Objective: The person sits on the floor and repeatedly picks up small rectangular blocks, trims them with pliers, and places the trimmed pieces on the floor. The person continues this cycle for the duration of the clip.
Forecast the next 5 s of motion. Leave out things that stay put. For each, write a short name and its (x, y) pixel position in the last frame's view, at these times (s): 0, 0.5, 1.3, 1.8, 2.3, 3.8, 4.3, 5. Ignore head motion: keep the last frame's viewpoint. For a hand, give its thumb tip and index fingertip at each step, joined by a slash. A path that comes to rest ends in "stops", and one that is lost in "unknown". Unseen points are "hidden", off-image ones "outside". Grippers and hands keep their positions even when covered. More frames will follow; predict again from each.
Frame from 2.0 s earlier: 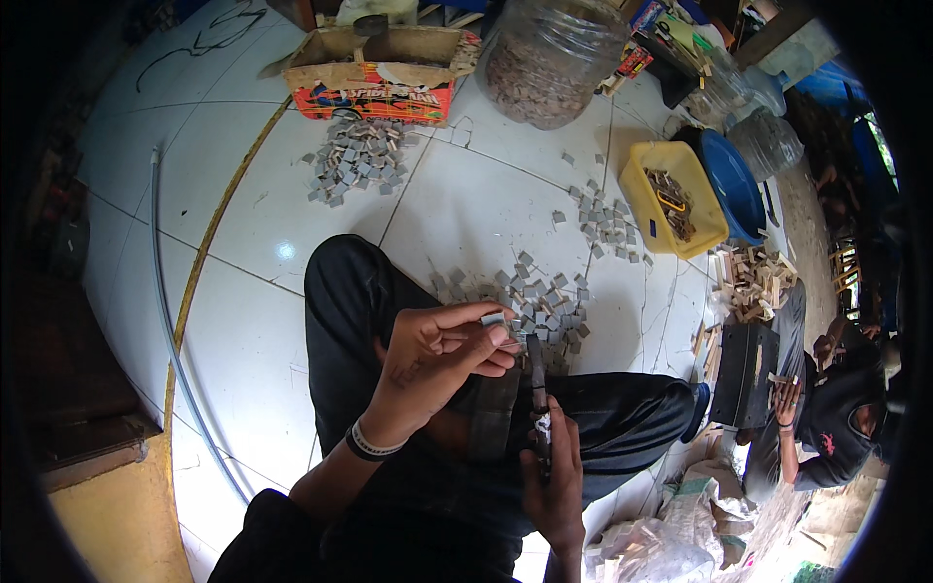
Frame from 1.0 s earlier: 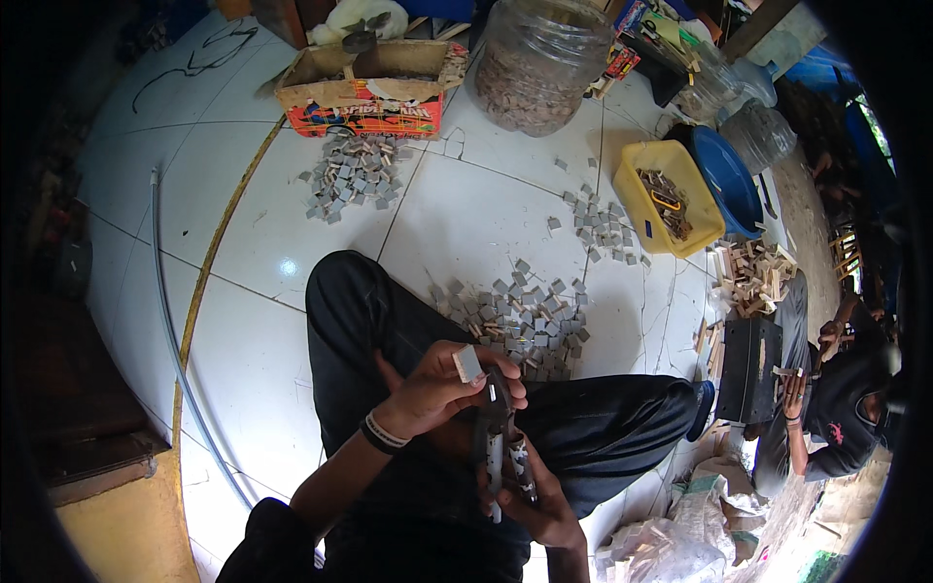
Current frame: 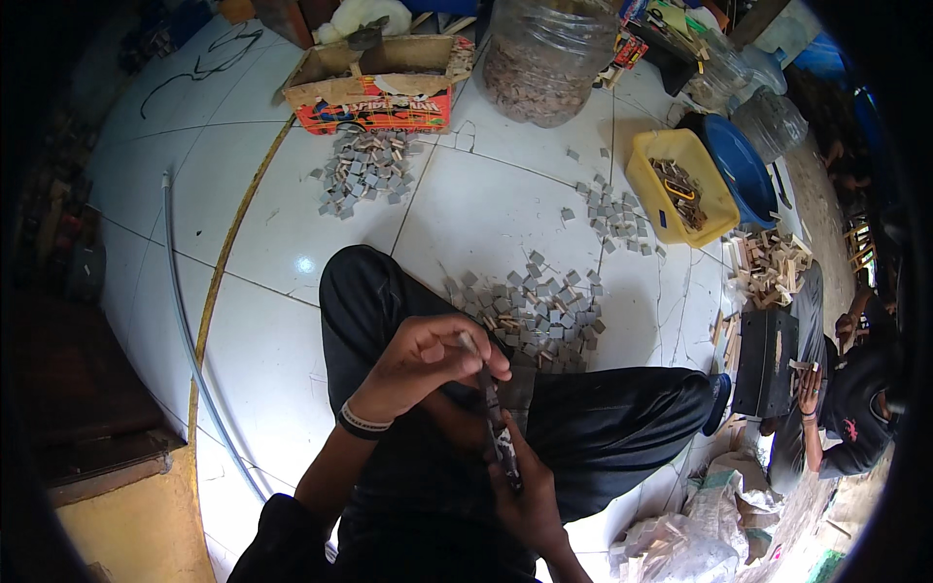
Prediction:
metal pliers with worn white handles: (497, 420) (512, 412) (519, 419) (567, 393) (584, 393) (536, 391) (539, 389) (524, 392)
small grey block with wire pin: (468, 345) (484, 370) (512, 370) (525, 333) hidden hidden hidden hidden
left hand: (477, 374)/(493, 355) (484, 378)/(501, 362) (511, 376)/(526, 361) (529, 343)/(530, 337) (539, 252)/(528, 237) (516, 333)/(517, 318) (513, 330)/(517, 315) (505, 327)/(512, 306)
right hand: (494, 466)/(505, 416) (493, 468)/(486, 435) (479, 456)/(463, 468) (548, 422)/(536, 419) (574, 419)/(559, 407) (517, 438)/(536, 396) (519, 432)/(545, 385) (515, 433)/(541, 368)

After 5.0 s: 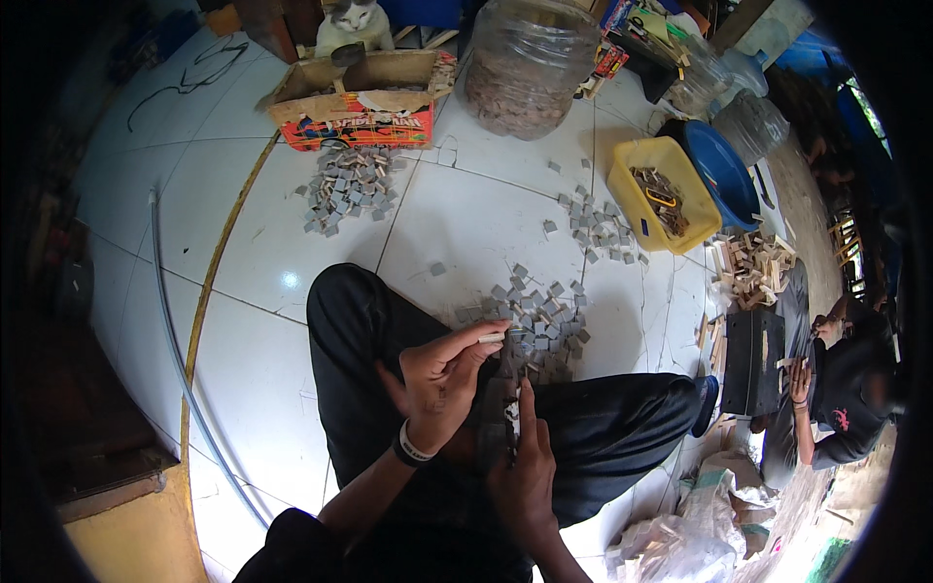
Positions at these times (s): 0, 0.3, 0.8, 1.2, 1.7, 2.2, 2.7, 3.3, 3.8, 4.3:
metal pliers with worn white handles: (512, 404) (511, 400) (510, 403) (509, 405) (517, 403) (519, 408) (524, 403) (523, 405) (512, 422) (493, 459)
small grey block with wire pin: (491, 337) (488, 335) (486, 327) (492, 334) (476, 327) (479, 333) (492, 345) (477, 332) (487, 346) (459, 424)
left hand: (490, 342)/(497, 321) (490, 340)/(495, 319) (489, 331)/(493, 315) (494, 342)/(497, 321) (479, 330)/(483, 318) (480, 333)/(488, 330) (496, 350)/(499, 345) (481, 338)/(487, 328) (486, 357)/(514, 336) (468, 439)/(482, 419)
right hand: (504, 443)/(527, 380) (507, 446)/(526, 385) (506, 449)/(525, 389) (508, 456)/(523, 390) (524, 451)/(534, 388) (517, 450)/(528, 394) (522, 448)/(536, 395) (522, 450)/(536, 390) (499, 473)/(507, 418) (514, 508)/(508, 442)

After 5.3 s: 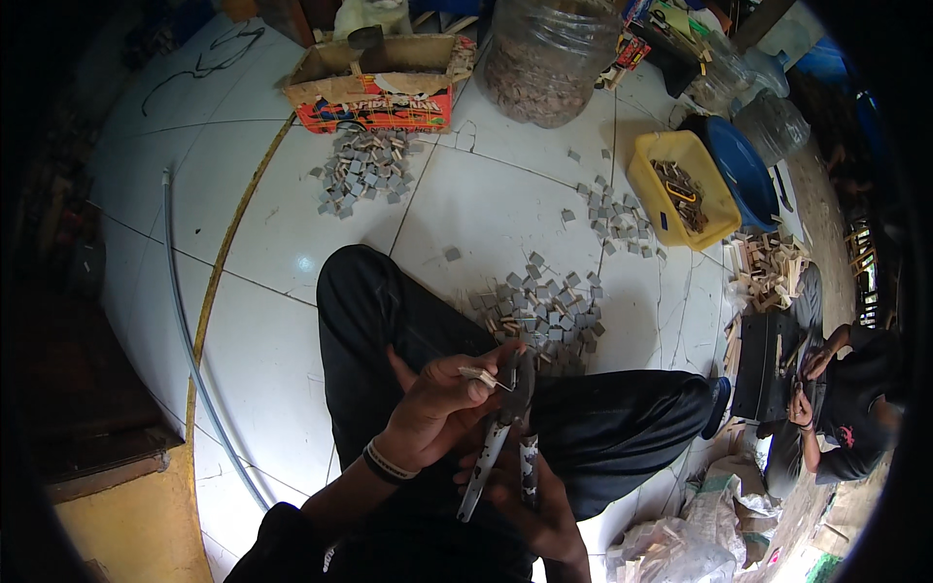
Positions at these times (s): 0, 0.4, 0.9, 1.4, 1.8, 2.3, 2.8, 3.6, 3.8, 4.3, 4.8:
metal pliers with worn white handles: (507, 426) (507, 431) (504, 434) (504, 435) (476, 435) (534, 393) (557, 388) (557, 397) (561, 393) (557, 401) (553, 379)
small grey block with wire pin: (477, 376) (476, 379) (470, 383) (468, 383) (454, 387) (472, 321) hidden hidden hidden hidden hidden
small grey block with wire pin: (452, 254) (452, 254) (452, 254) (452, 254) (452, 254) (452, 254) (452, 254) (457, 261) (458, 262) (461, 267) (496, 292)
left hand: (476, 388)/(491, 373) (473, 393)/(487, 375) (468, 398)/(477, 383) (467, 399)/(479, 380) (443, 396)/(451, 379) (471, 336)/(467, 331) (564, 265)/(561, 257) (459, 298)/(460, 268) (463, 296)/(466, 282) (470, 270)/(471, 258) (497, 300)/(493, 293)
right hand: (493, 487)/(487, 442) (492, 495)/(485, 451) (489, 500)/(482, 452) (487, 500)/(476, 462) (440, 480)/(434, 474) (510, 417)/(503, 407) (548, 401)/(532, 380) (552, 402)/(533, 384) (555, 402)/(535, 386) (540, 406)/(530, 394) (527, 412)/(524, 402)

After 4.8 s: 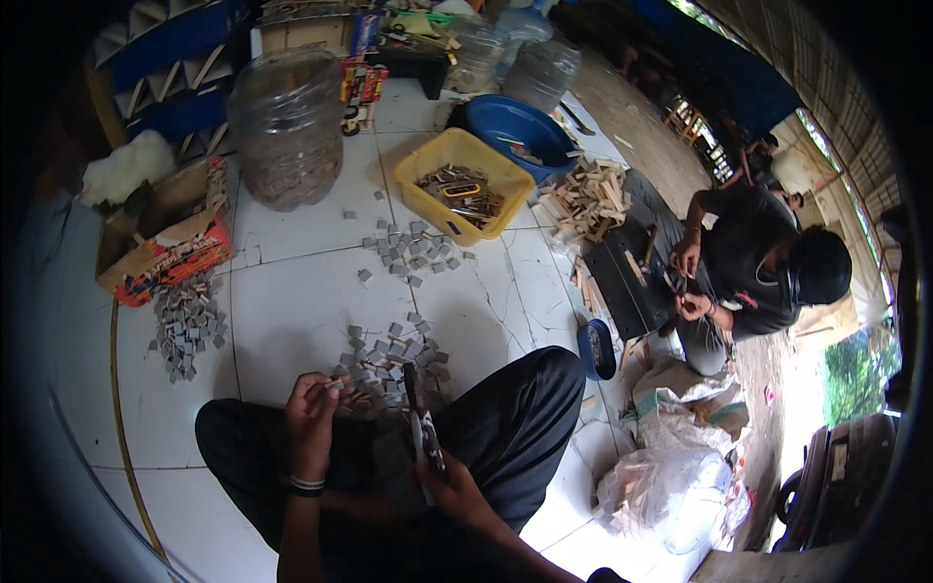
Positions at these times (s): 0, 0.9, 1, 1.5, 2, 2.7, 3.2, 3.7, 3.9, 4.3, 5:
metal pliers with worn white handles: (421, 426) (400, 443) (399, 441) (397, 437) (391, 439) (390, 423) (393, 430) (387, 437) (389, 435) (386, 428) (393, 431)
small grey block with wire pin: (329, 385) (346, 392) (348, 392) (345, 392) (343, 392) (331, 380) (332, 384) (336, 387) (337, 391) (329, 385) (322, 396)
left hand: (334, 390)/(329, 384) (354, 394)/(358, 381) (355, 395)/(359, 382) (353, 395)/(354, 383) (350, 393)/(353, 381) (331, 381)/(336, 369) (326, 385)/(340, 378) (339, 391)/(345, 379) (341, 392)/(347, 383) (334, 384)/(341, 375) (322, 393)/(333, 386)
right hand: (416, 466)/(411, 457) (409, 492)/(405, 457) (407, 489)/(404, 456) (402, 487)/(406, 446) (400, 488)/(398, 448) (408, 472)/(400, 420) (420, 473)/(402, 424) (412, 477)/(393, 429) (424, 476)/(396, 428) stops

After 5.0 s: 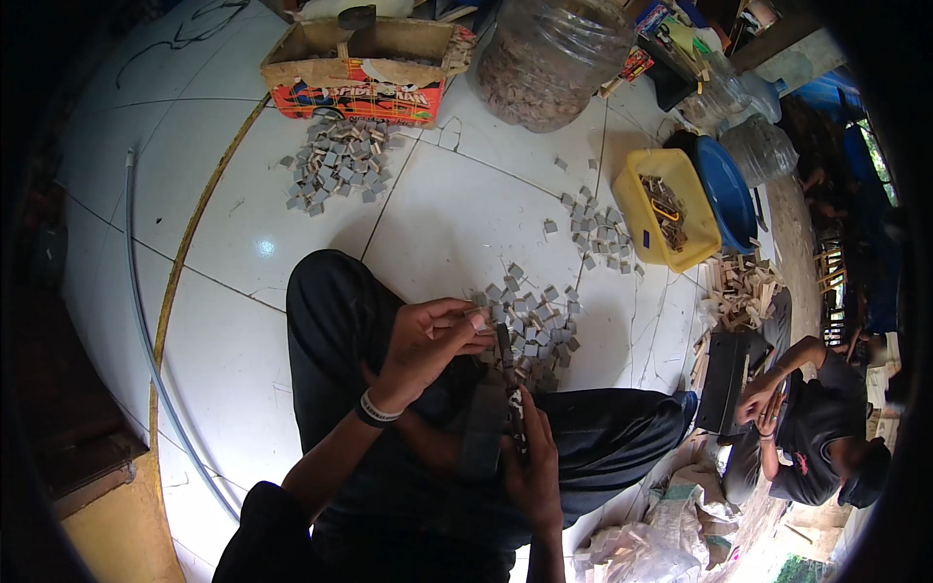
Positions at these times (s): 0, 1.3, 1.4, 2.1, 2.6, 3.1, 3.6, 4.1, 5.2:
metal pliers with worn white handles: (512, 389) (513, 388) (513, 387) (512, 394) (493, 409) (493, 408) (497, 402) (496, 401) (485, 414)
left hand: (477, 316)/(485, 313) (474, 315)/(482, 311) (476, 316)/(484, 311) (482, 322)/(485, 321) (474, 343)/(510, 336) (459, 333)/(504, 329) (461, 332)/(502, 316) (459, 329)/(499, 314) (468, 347)/(489, 340)
right hand: (507, 439)/(521, 386) (506, 442)/(523, 387) (506, 441)/(522, 386) (505, 438)/(523, 392) (491, 464)/(494, 406) (488, 459)/(505, 401) (488, 459)/(507, 403) (485, 458)/(505, 402) (494, 470)/(492, 411)

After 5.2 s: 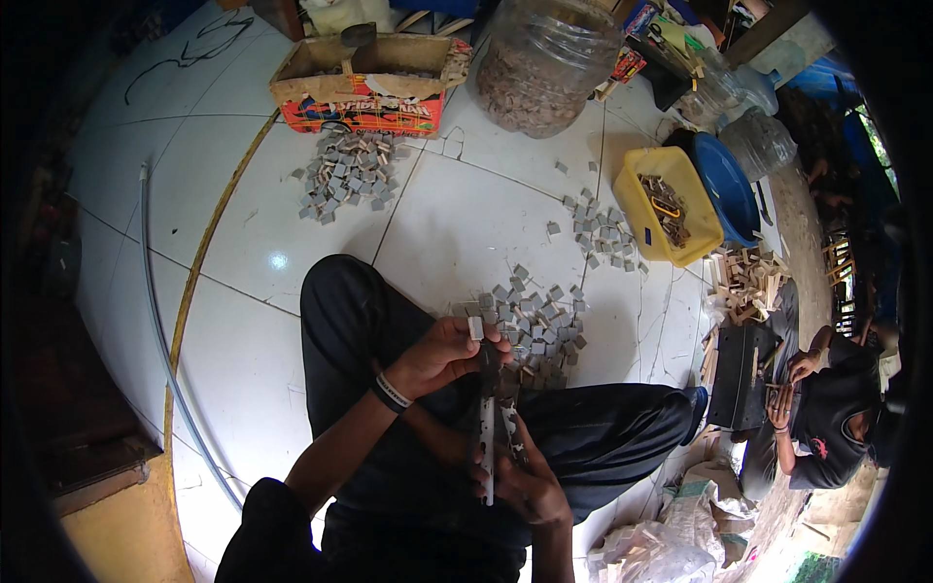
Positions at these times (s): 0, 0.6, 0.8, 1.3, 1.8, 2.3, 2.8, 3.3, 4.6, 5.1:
metal pliers with worn white handles: (493, 408) (491, 403) (495, 408) (501, 402) (491, 394) (497, 390) (496, 390) (492, 388) (551, 403) (525, 391)
small grey block with wire pin: hidden hidden hidden hidden hidden hidden hidden hidden (497, 276) (519, 325)
left hand: (474, 342)/(495, 336) (480, 349)/(481, 342) (479, 350)/(483, 341) (477, 329)/(483, 325) (469, 323)/(485, 320) (483, 341)/(498, 335) (484, 340)/(500, 334) (479, 340)/(499, 333) (507, 276)/(504, 268) (518, 332)/(519, 317)
right hand: (502, 462)/(500, 406) (498, 453)/(504, 399) (493, 454)/(504, 397) (500, 450)/(512, 397) (484, 445)/(500, 393) (492, 442)/(497, 397) (490, 442)/(494, 397) (470, 441)/(460, 436) (543, 432)/(526, 415) (506, 436)/(508, 416)

